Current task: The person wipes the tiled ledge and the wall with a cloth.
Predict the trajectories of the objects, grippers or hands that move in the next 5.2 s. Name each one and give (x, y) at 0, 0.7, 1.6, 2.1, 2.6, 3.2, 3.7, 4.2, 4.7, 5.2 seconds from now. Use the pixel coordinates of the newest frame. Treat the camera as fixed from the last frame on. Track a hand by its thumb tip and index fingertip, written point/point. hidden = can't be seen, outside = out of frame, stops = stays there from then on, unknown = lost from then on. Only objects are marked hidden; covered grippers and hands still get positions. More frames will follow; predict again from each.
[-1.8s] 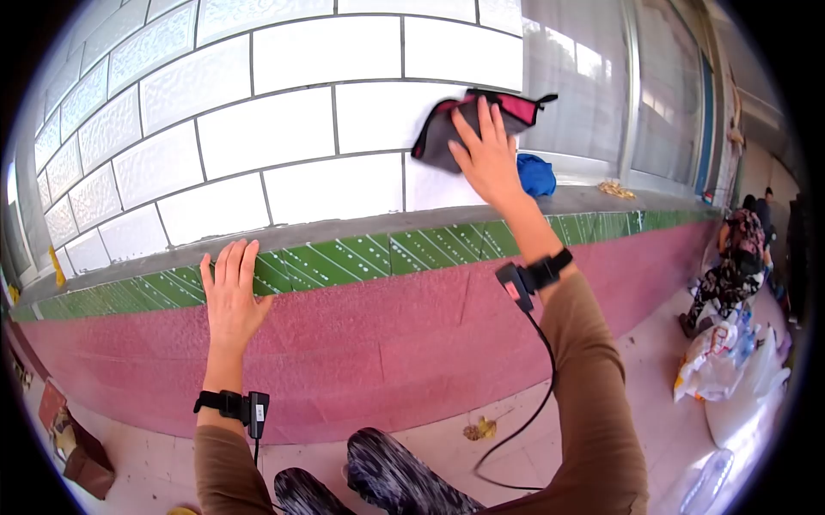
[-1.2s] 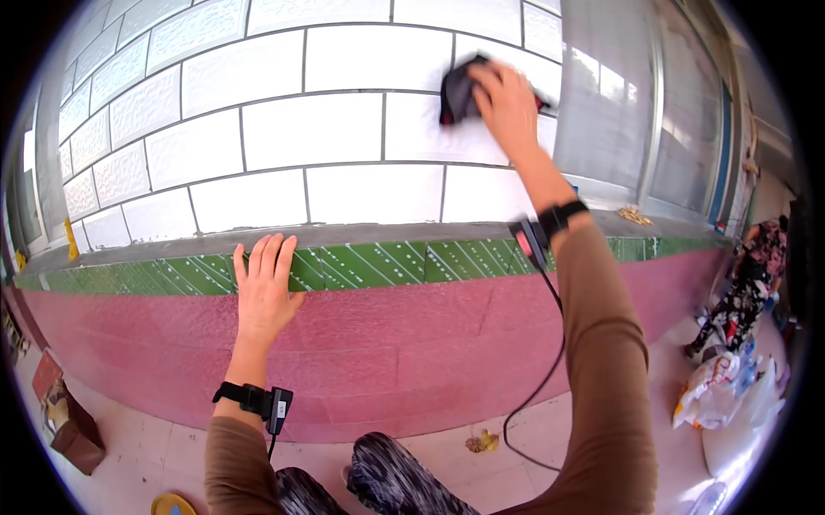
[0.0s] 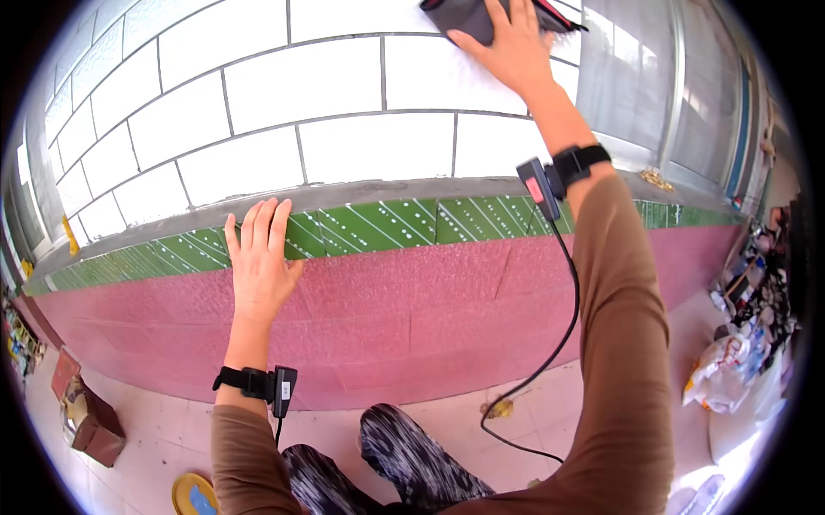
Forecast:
gray and pink cleaning cloth: (496, 15) (356, 20) (257, 30) (170, 112) (168, 64) (114, 174) (220, 13) (419, 79) (423, 35) outside
left hand: (292, 255)/(286, 201) (288, 257)/(279, 205) (298, 363)/(284, 347) (306, 389)/(307, 380) (311, 396)/(309, 387) (326, 405)/(324, 391) (314, 410)/(311, 398) (323, 412)/(322, 401) (331, 412)/(328, 402) (333, 417)/(331, 407)
right hand: (460, 36)/outside (348, 58)/(339, 8) (268, 59)/(231, 37) (166, 159)/(161, 121) (177, 88)/(163, 69) (125, 210)/(117, 199) (230, 41)/(214, 12) (398, 126)/(399, 77) (409, 74)/(403, 33) (304, 17)/outside

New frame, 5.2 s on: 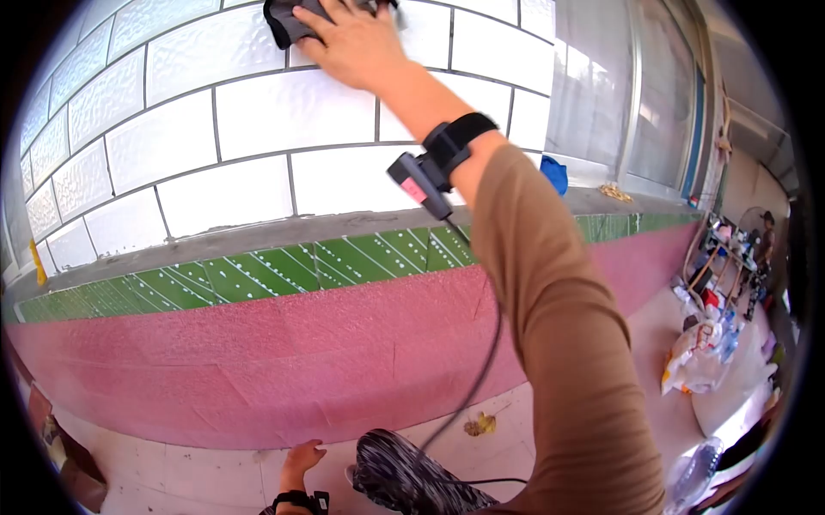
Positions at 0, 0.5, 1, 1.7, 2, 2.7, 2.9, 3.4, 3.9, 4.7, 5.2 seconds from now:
gray and pink cleaning cloth: (325, 15) (523, 68) (519, 166) (543, 57) (509, 156) (448, 76) (425, 51) (362, 48) (293, 62) outside (220, 158)
left hand: (325, 450)/(320, 441) (326, 454)/(320, 444) (326, 452)/(321, 442) (326, 456)/(320, 447) (324, 460)/(319, 450) (319, 456)/(315, 447) (323, 463)/(319, 453) (322, 464)/(316, 452) (322, 464)/(319, 450) (320, 467)/(314, 452) (311, 472)/(304, 458)
right hand: (309, 40)/(309, 5) (487, 68)/(509, 43) (498, 188)/(507, 152) (504, 51)/(497, 27) (500, 185)/(495, 162) outside (412, 81)/(387, 48) (377, 80)/(331, 52) (287, 110)/(263, 77) (233, 4)/outside (261, 169)/(213, 185)

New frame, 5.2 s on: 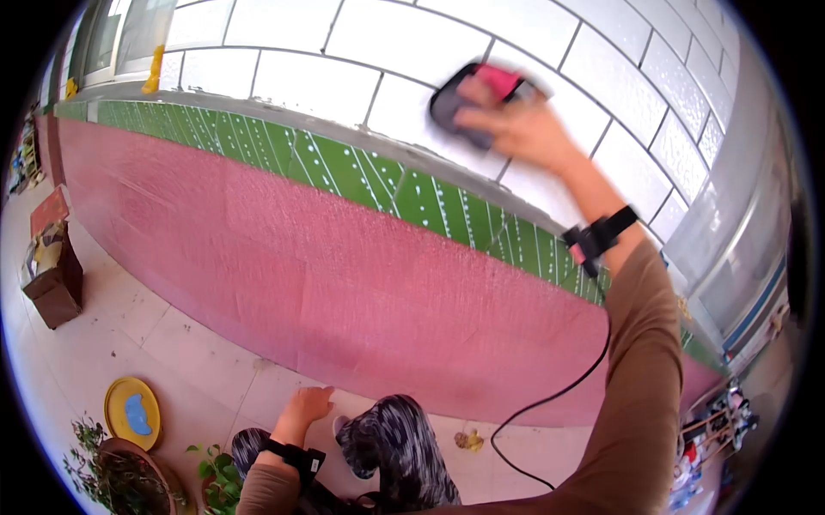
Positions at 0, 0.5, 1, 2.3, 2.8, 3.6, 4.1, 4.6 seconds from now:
gray and pink cleaning cloth: (480, 99) (581, 142) (570, 338) (461, 287) (381, 362) (356, 327) (384, 262) (340, 314)
right hand: (505, 132)/(463, 115) (569, 156)/(573, 122) (568, 355)/(574, 335) (450, 299)/(439, 282) (383, 362)/(372, 356) (362, 328)/(342, 324) (386, 285)/(367, 265) (346, 323)/(326, 317)

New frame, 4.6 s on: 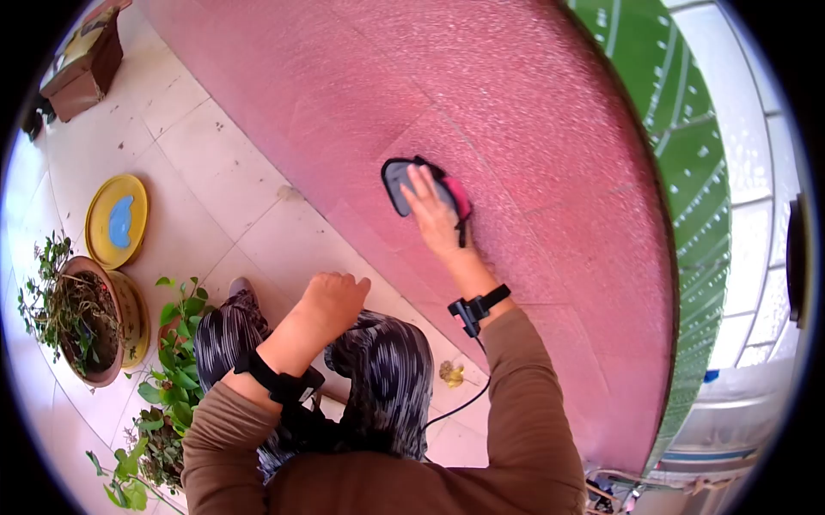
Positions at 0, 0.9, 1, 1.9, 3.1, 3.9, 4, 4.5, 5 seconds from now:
gray and pink cleaning cloth: (424, 189) (445, 132) (399, 152) (407, 85) (324, 113) (484, 136) (468, 138) (346, 80) outside
left hand: (355, 307)/(357, 288) (362, 303)/(362, 291) (359, 301)/(362, 290) (359, 303)/(361, 297) (358, 296)/(358, 292) (436, 208)/(425, 167) (455, 163)/(443, 134) (264, 74)/(314, 36) (237, 1)/outside
right hand: (424, 204)/(404, 185) (447, 148)/(423, 128) (397, 166)/(380, 153) (400, 106)/(386, 80) (329, 132)/(314, 120) (473, 160)/(458, 128) (471, 164)/(473, 126) (701, 398)/(726, 386) (709, 325)/(725, 311)

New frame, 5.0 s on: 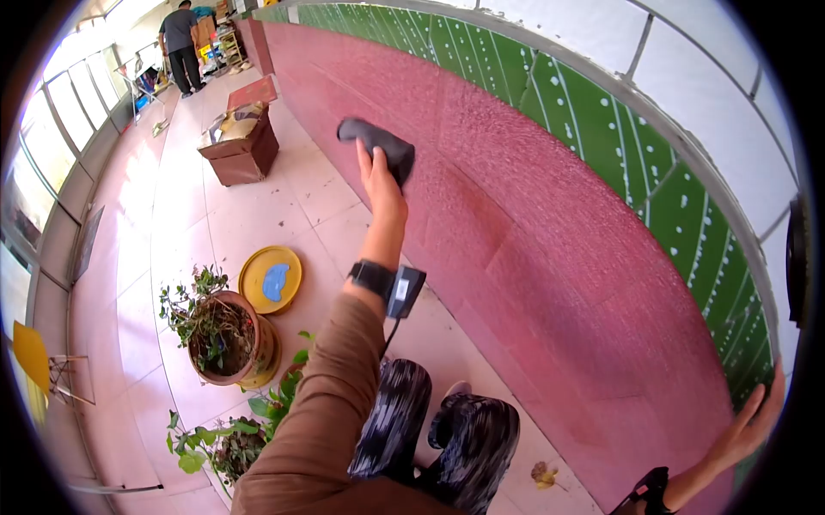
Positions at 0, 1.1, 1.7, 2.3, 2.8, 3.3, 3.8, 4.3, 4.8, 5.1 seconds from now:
gray and pink cleaning cloth: (380, 147) (415, 80) (401, 182) (370, 58) (423, 231) (442, 88) (433, 233) (462, 130) (486, 231) (457, 244)
left hand: (370, 150)/(366, 136) (424, 72)/(396, 61) (398, 167)/(392, 171) (376, 55)/(360, 46) (423, 215)/(426, 220) (456, 97)/(430, 75) (442, 229)/(435, 225) (481, 138)/(459, 125) (496, 241)/(483, 216) (463, 226)/(461, 229)

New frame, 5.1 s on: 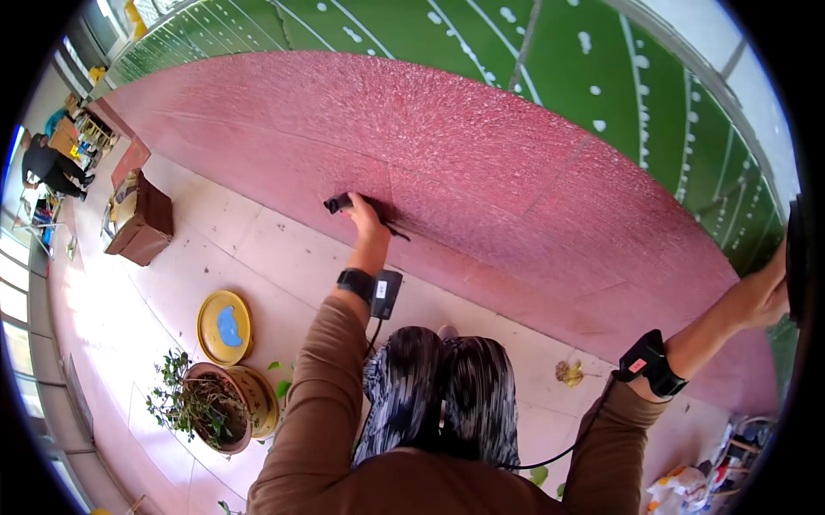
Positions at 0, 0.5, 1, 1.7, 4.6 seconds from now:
gray and pink cleaning cloth: (356, 207) (346, 95) (333, 209) (240, 122) (366, 242)
left hand: (350, 188)/(354, 189) (369, 114)/(325, 84) (325, 198)/(324, 201) (263, 125)/(236, 116) (356, 229)/(370, 229)

